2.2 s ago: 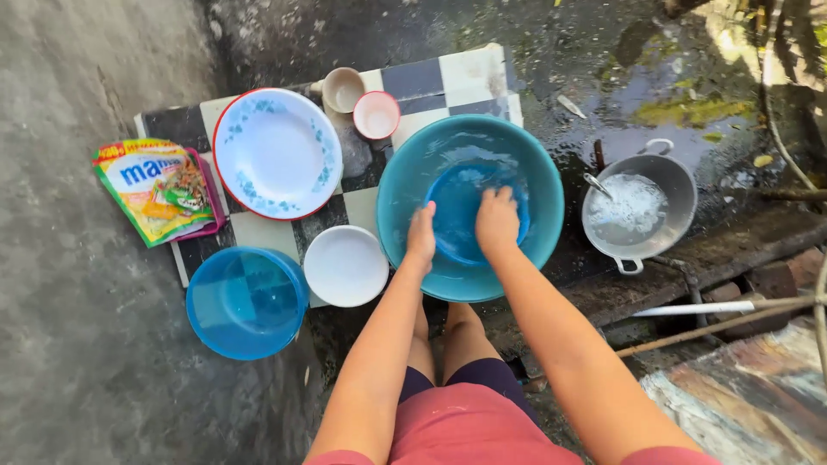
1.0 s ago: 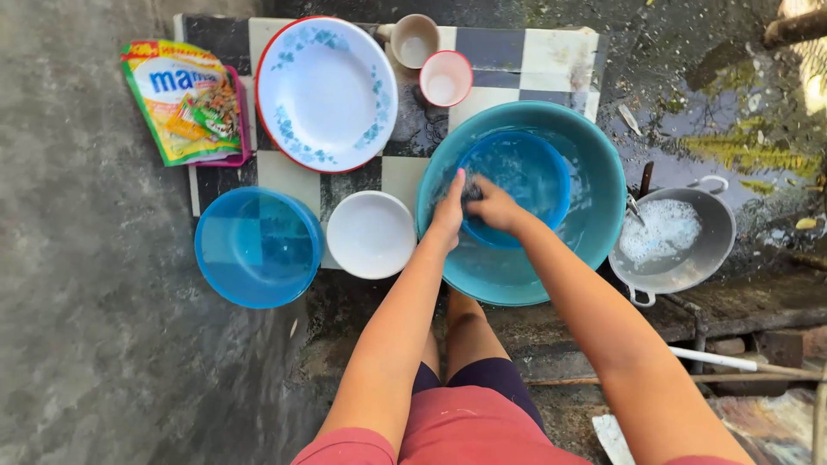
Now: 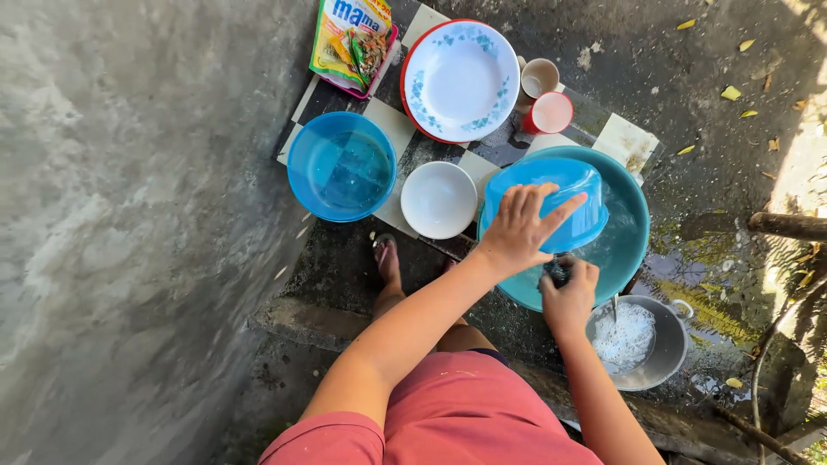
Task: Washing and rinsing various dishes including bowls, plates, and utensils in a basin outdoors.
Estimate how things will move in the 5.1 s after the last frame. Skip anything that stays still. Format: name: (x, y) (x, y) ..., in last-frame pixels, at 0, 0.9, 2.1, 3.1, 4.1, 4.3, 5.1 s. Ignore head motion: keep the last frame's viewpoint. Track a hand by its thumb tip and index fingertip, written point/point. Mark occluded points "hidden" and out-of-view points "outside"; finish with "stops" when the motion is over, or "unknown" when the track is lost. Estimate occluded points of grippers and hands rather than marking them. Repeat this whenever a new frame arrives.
blue plastic bowl with rim tabs: (548, 204) (252, 239) (377, 178) stops
round blue plastic bowl: (341, 167) (360, 140) (507, 204) (567, 287) (676, 339) (686, 333) (680, 343)
steel wool scourer: (558, 270) (372, 196) (492, 283) (629, 308) hidden hidden (704, 333)
left hand: (552, 251)/(579, 194) (189, 268)/(199, 253) (496, 238)/(450, 189) (558, 297)/(532, 254) (661, 346)/(647, 287) (680, 342)/(659, 279) (687, 348)/(671, 288)
right hand: (547, 275)/(565, 261) (366, 209)/(373, 183) (495, 288)/(501, 271) (628, 305)/(647, 303) (733, 332)/(742, 326) (716, 353)/(726, 352) (695, 335)/(716, 321)

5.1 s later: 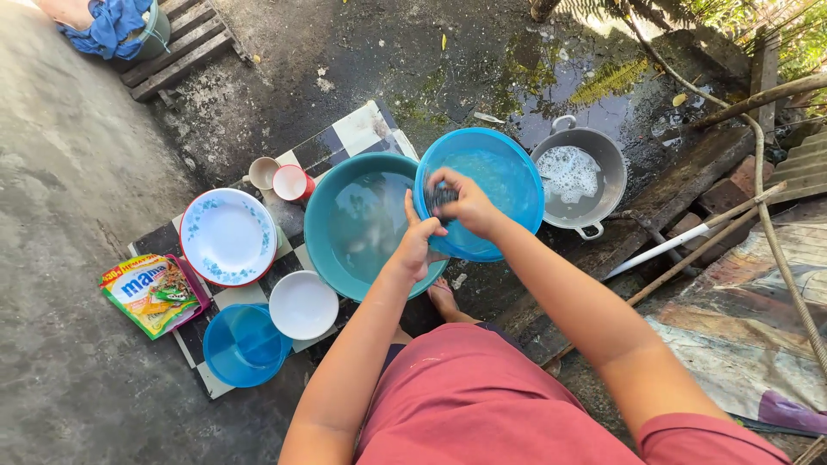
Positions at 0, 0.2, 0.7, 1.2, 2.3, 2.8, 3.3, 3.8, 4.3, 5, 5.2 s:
round blue plastic bowl: (479, 194) (474, 193) (474, 198) (473, 186) (493, 148) (625, 97) (613, 72) (373, 233) (259, 423) (281, 438) (276, 429)
steel wool scourer: (442, 199) (460, 240) (459, 171) (455, 223) (528, 202) (565, 193) (603, 184) (392, 206) (275, 273) (259, 281) (258, 286)
left hand: (439, 226)/(406, 194) (434, 223)/(405, 188) (440, 221)/(403, 189) (445, 209)/(406, 178) (513, 159)/(454, 122) (642, 158)/(648, 68) (614, 160)/(603, 65) (324, 305)/(307, 277) outside outside outside
right hand: (440, 207)/(436, 184) (474, 246)/(455, 243) (475, 182)/(470, 177) (460, 239)/(455, 218) (535, 202)/(550, 170) (594, 169)/(575, 155) (604, 180)/(630, 156) (363, 250)/(352, 213) (227, 329)/(216, 303) (223, 333)/(220, 306) (217, 333)/(215, 312)

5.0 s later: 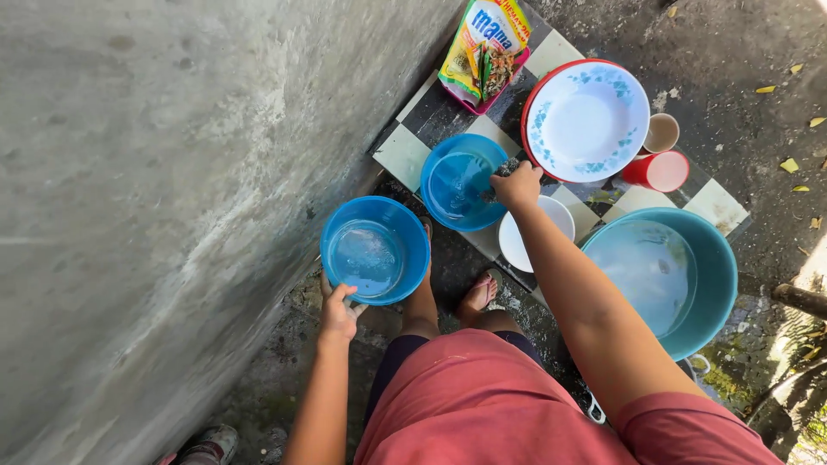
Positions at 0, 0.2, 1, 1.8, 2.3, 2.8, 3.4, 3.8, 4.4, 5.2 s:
blue plastic bowl with rim tabs: (465, 182) (467, 188) (436, 177) stops
round blue plastic bowl: (375, 251) (379, 241) (449, 182) (427, 173) stops
steel wool scourer: (505, 173) (504, 175) (492, 216) (521, 271) (506, 241) stops
left hand: (350, 289)/(325, 264) (357, 275)/(329, 255) (418, 211)/(411, 188) (499, 250)/(492, 244) (494, 249)/(489, 244) (456, 266)/(443, 254) (529, 293)/(526, 272) (613, 318)/(623, 308) (602, 308)/(603, 282) (619, 295)/(621, 281)
right hand: (493, 179)/(520, 169) (497, 176)/(521, 169) (508, 204)/(511, 202) (541, 268)/(562, 259) (553, 302)/(560, 285) (638, 379)/(644, 372) (626, 375)/(629, 363) (623, 336)/(615, 341) (609, 314)/(600, 310) (624, 315)/(621, 311)

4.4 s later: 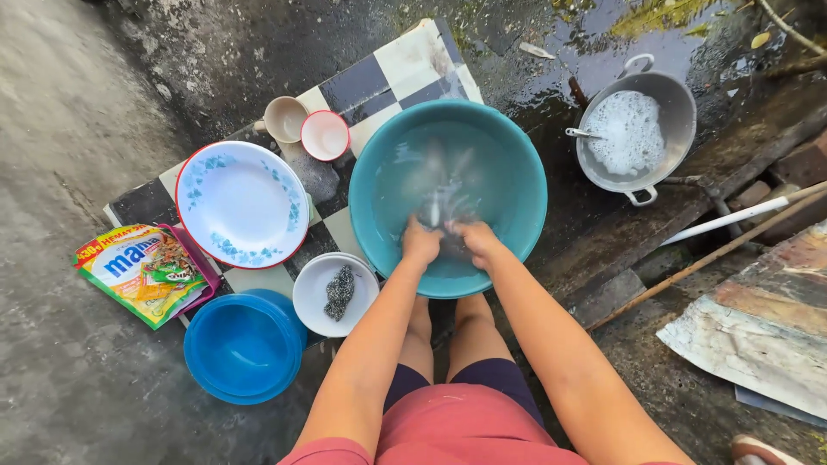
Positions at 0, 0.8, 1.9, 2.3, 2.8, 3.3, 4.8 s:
steel wool scourer: (339, 292) (339, 292) (339, 292) (339, 292) (328, 308) (398, 260) (501, 250)
metal spoon: hidden (399, 212) (375, 234) (245, 292) (225, 338) (243, 355) (243, 355)
metal fork: hidden (443, 212) (375, 219) (249, 281) (234, 353) (247, 345) (247, 345)
left hand: (438, 233)/(413, 213) (408, 251)/(401, 227) (383, 246)/(392, 242) (246, 305)/(251, 294) (226, 370)/(219, 361) (325, 291)/(321, 277) (472, 229)/(481, 222)
right hand: (449, 224)/(446, 222) (441, 237)/(440, 230) (409, 260)/(426, 269) (335, 313)/(319, 305) (296, 349)/(280, 326) (356, 285)/(363, 271) (503, 251)/(509, 225)

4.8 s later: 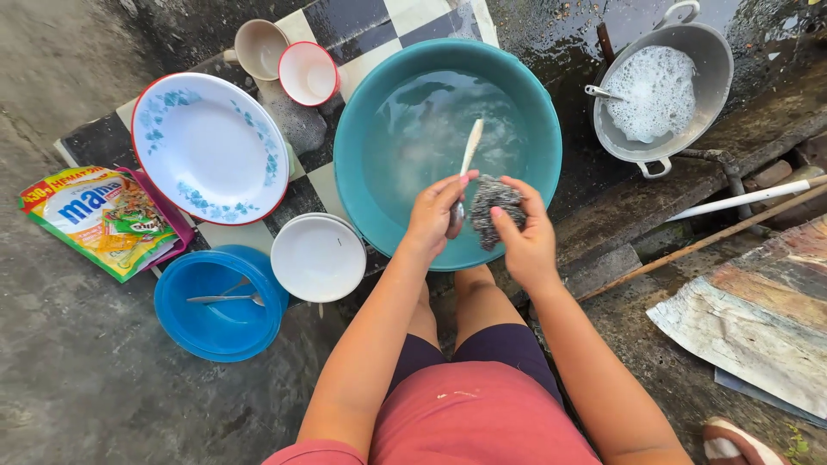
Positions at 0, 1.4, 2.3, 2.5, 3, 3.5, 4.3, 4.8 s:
steel wool scourer: (496, 209) (464, 177) (474, 181) (453, 195) (448, 179) (457, 193) (483, 178) (447, 162)
metal spoon: (465, 174) hidden (409, 169) (413, 155) (407, 164) hidden hidden (422, 213)
left hand: (464, 183)/(476, 175) (421, 160)/(440, 153) (406, 154)/(438, 144) (413, 153)/(447, 142) (410, 160)/(438, 145) (422, 140)/(434, 140) (430, 165)/(429, 152) (421, 221)/(432, 209)
right hand: (496, 210)/(505, 180) (465, 183)/(470, 160) (469, 177)/(472, 163) (443, 199)/(450, 181) (446, 184)/(454, 172) (454, 187)/(454, 174) (471, 182)/(485, 167) (442, 173)/(434, 156)

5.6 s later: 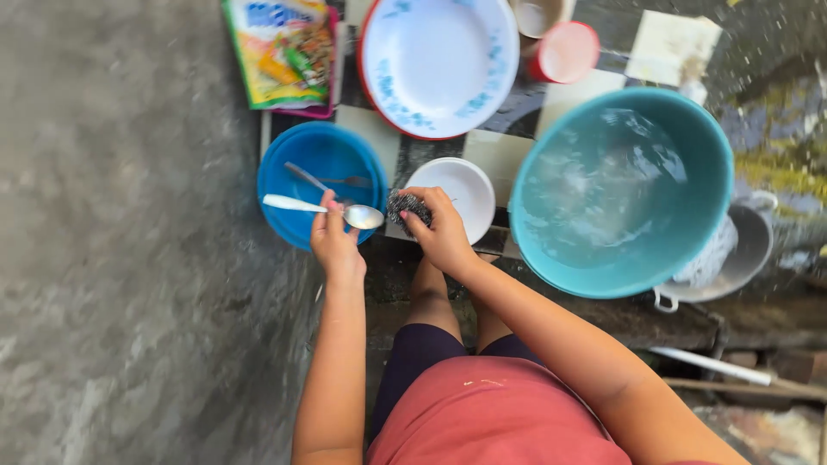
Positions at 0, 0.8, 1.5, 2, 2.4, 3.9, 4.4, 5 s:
steel wool scourer: (408, 209) (562, 222) (659, 253) (677, 256) (653, 205) (660, 218) (671, 214) (667, 214)
metal spoon: hidden hidden hidden (617, 213) (611, 227) (622, 204) (593, 198) (634, 230)
left hand: (333, 203)/(332, 190) (535, 205)/(538, 186) (605, 223)/(607, 209) (604, 235)/(608, 230) (590, 244)/(596, 236) (607, 218)/(604, 219) (586, 207)/(588, 214) (624, 232)/(608, 244)
right hand: (405, 215)/(404, 194) (557, 218)/(569, 204) (663, 247)/(676, 239) (671, 253)/(688, 240) (647, 217)/(655, 200) (665, 213)/(664, 198) (660, 208)/(692, 205) (657, 208)/(671, 200)

